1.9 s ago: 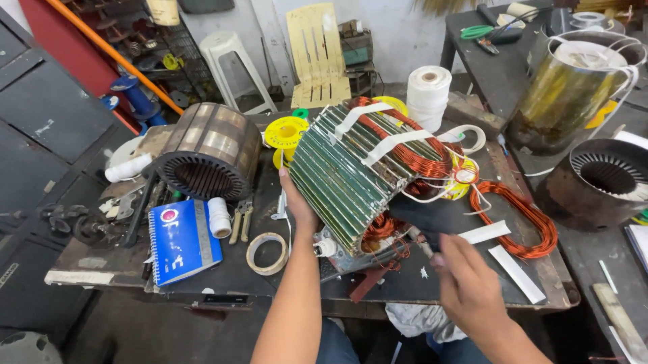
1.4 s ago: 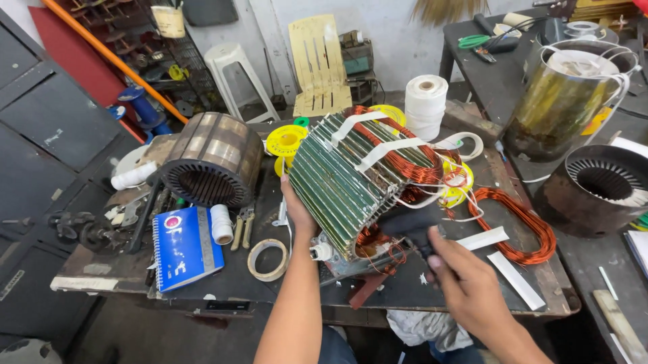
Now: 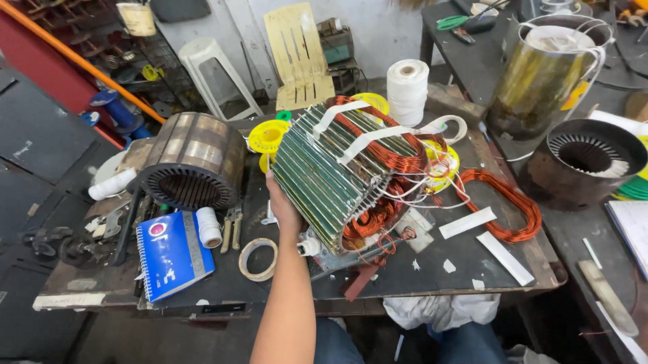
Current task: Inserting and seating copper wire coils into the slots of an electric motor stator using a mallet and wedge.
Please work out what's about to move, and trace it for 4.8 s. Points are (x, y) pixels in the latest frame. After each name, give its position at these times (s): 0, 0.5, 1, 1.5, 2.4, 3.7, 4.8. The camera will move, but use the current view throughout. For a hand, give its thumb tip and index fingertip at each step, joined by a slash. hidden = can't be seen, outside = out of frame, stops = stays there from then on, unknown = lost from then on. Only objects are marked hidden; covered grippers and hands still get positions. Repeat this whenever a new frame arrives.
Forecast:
white insulation paper strip: (505, 258) (505, 258) (505, 258) (505, 258) (505, 258) (396, 214) hidden
right hand: (589, 303)/(585, 280) (393, 224)/(395, 219) (485, 230)/(481, 220) (485, 223)/(484, 217) (352, 226)/(347, 227) (404, 226)/(401, 215) (358, 212)/(351, 209)

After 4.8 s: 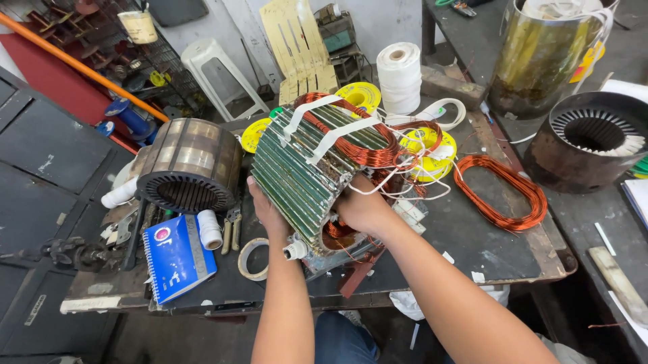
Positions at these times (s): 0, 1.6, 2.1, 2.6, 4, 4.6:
copper wire coil: (421, 134) (412, 114) (583, 118) (633, 198) (582, 225) outside
right hand: (334, 210)/(329, 206) (434, 94)/(428, 92) (623, 134)/(628, 127) outside (622, 246)/(636, 211) outside

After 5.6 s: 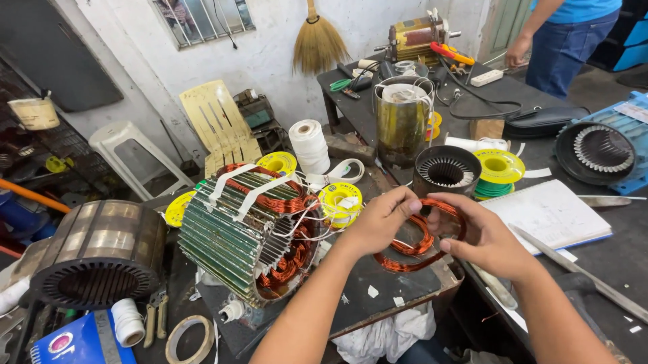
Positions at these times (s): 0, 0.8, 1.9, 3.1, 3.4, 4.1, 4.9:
copper wire coil: (420, 235) (403, 238) (405, 258) (400, 264) (393, 262) (392, 278) (407, 276)
left hand: (419, 199)/(420, 210) (401, 218)/(393, 193) (394, 211)/(400, 222) (381, 216)/(390, 235) (377, 222)/(378, 237) (377, 228)/(391, 237) (369, 288)/(398, 236)
right hand: (438, 244)/(431, 196) (432, 219)/(435, 208) (412, 213)/(406, 209) (407, 224)/(391, 214) (403, 218)/(396, 214) (405, 230)/(382, 227) (407, 224)/(396, 226)

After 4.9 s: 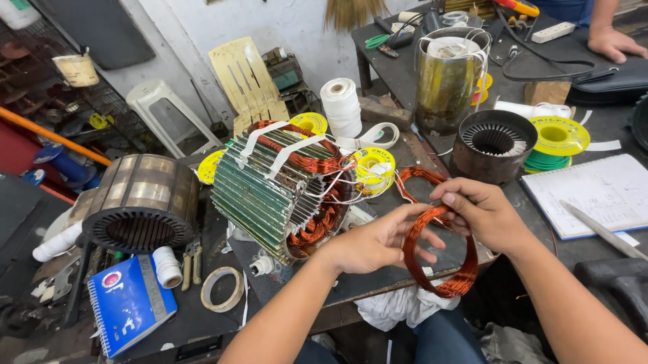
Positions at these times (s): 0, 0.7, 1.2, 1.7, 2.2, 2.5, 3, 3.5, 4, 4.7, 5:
copper wire coil: (440, 252) (429, 242) (429, 244) (423, 242) (417, 248) (415, 250) (406, 247) (406, 245) (410, 239) (409, 235) (410, 258)
left hand: (399, 261)/(435, 209) (407, 203)/(427, 202) (408, 212)/(426, 206) (412, 215)/(428, 205) (412, 217)/(425, 210) (415, 223)/(428, 215) (416, 219)/(428, 213) (403, 207)/(414, 203) (392, 205)/(410, 204) (371, 234)/(388, 218) (373, 225)/(391, 241)
right hand: (446, 197)/(433, 198) (450, 211)/(443, 197) (443, 215)/(428, 191) (435, 211)/(424, 188) (427, 216)/(409, 190) (430, 222)/(412, 202) (425, 220)/(401, 197) (422, 223)/(409, 192) (428, 226)/(430, 221) (448, 240)/(442, 235) (460, 236)/(465, 258)

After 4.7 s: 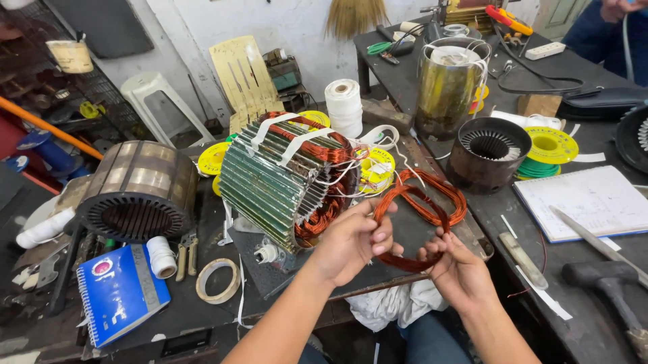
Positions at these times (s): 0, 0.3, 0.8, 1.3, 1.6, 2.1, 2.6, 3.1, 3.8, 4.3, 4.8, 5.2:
copper wire coil: (411, 229) (412, 251) (413, 252) (411, 244) (402, 250) (403, 252) (401, 256) (392, 243) (404, 232) (404, 231) (401, 235) (404, 240)
left hand: (377, 224)/(394, 209) (379, 216)/(395, 232) (382, 223)/(383, 239) (387, 220)/(392, 235) (367, 224)/(367, 240) (380, 225)/(389, 241) (390, 229)/(393, 244) (391, 207)/(404, 219) (405, 216)/(421, 222) (396, 208)/(411, 216) (364, 206)/(382, 216) (353, 211)/(371, 223)
right hand: (446, 236)/(440, 232) (459, 232)/(464, 253) (463, 221)/(464, 244) (417, 218)/(414, 209) (424, 229)/(418, 219) (411, 221)/(400, 221) (411, 228)/(403, 223) (380, 271)/(397, 201) (386, 259)/(404, 203) (383, 275)/(423, 187) (398, 274)/(419, 230) (410, 276)/(425, 238)

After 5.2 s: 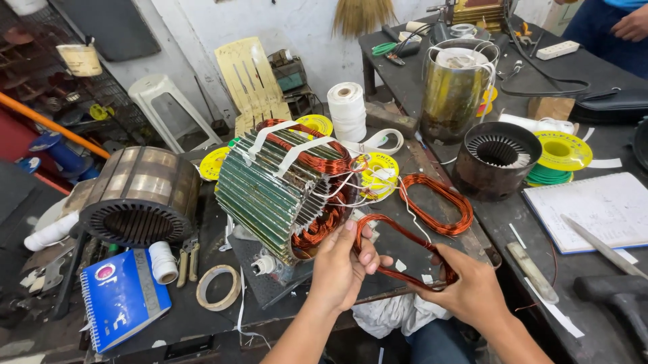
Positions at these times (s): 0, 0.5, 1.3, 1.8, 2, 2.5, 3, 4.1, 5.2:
copper wire coil: (405, 252) (399, 256) (392, 275) (386, 272) (393, 264) (388, 259) (386, 279) (396, 283) (393, 284)
left hand: (351, 222)/(370, 235) (395, 241)/(408, 251) (389, 243)/(396, 266) (385, 245)/(391, 261) (396, 250)/(402, 253) (392, 248)/(393, 253) (375, 250)/(387, 251) (384, 258)/(400, 265) (386, 258)/(401, 263)
right hand: (411, 288)/(427, 249) (380, 288)/(395, 209) (411, 253)/(402, 239) (407, 253)/(398, 239) (396, 245)/(399, 231) (393, 252)/(391, 235) (398, 252)/(384, 238) (410, 254)/(384, 240) (404, 253)/(397, 252)

